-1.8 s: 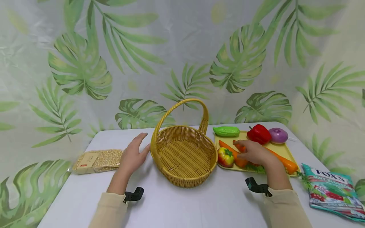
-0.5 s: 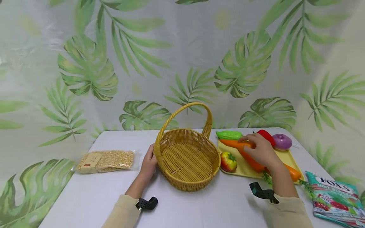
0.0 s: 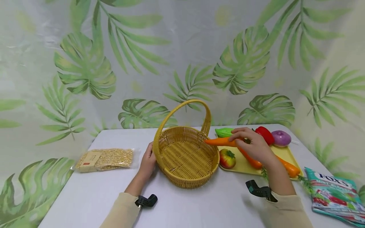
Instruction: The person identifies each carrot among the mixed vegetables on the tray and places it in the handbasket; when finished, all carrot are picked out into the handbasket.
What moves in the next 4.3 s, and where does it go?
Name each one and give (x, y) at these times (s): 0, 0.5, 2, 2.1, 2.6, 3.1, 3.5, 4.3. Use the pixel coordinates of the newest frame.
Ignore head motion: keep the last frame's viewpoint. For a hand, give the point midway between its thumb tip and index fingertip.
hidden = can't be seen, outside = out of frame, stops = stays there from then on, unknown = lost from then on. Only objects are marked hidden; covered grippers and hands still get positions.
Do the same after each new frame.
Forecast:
orange carrot with green leaves: (222, 142) (201, 148) (174, 163) (175, 161) (178, 158) stops
right hand: (233, 140) (209, 149) (185, 160) (186, 159) (196, 151) (219, 138) (234, 137) (243, 146)

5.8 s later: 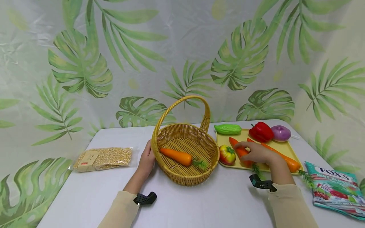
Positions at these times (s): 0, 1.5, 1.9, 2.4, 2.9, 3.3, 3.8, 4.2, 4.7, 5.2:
orange carrot with green leaves: (242, 152) (219, 141) (203, 148) (191, 157) (187, 164) (182, 165) stops
right hand: (238, 154) (223, 144) (209, 151) (199, 159) (195, 163) (190, 165) (192, 164) (196, 157) (207, 149) (220, 143)

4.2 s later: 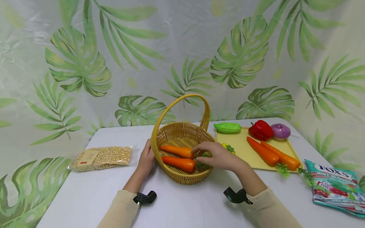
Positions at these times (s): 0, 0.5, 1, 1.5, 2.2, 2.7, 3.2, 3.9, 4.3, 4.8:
right hand: (196, 156) (207, 147) (220, 142) (230, 140) (238, 141) (247, 141) (250, 142) (248, 144) (253, 142) (253, 146)

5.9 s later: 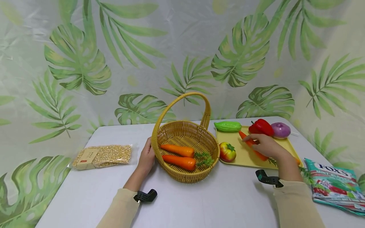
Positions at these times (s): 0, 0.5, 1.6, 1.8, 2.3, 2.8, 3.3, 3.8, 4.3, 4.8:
orange carrot with green leaves: (254, 147) (246, 143) (234, 140) (232, 140) (231, 139) (231, 139) (230, 139) (229, 139) (227, 138) (226, 138)
right hand: (248, 144) (241, 139) (232, 143) (232, 143) (233, 142) (233, 142) (234, 143) (233, 142) stops

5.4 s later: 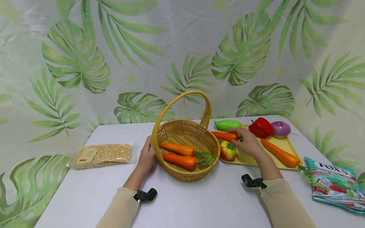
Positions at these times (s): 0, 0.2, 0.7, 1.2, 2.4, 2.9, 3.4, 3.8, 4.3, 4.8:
orange carrot with green leaves: (224, 136) (222, 135) (220, 135) (218, 135) (231, 125) (196, 135) (185, 141) stops
right hand: (232, 136) (231, 135) (229, 134) (226, 133) (240, 121) (206, 134) (195, 139) (194, 142) (202, 135) (211, 132)

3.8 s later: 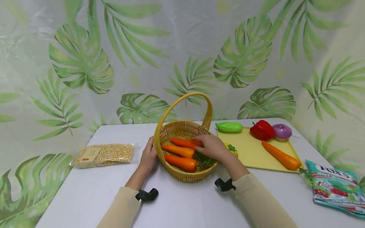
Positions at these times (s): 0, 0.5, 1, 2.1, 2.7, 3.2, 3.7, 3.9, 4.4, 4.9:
orange carrot with green leaves: (282, 156) (282, 156) (282, 156) (282, 156) (281, 157) (277, 157) (274, 156) (270, 151) (263, 142) (253, 138)
right hand: (195, 144) (203, 136) (213, 133) (253, 132) (260, 146) unknown

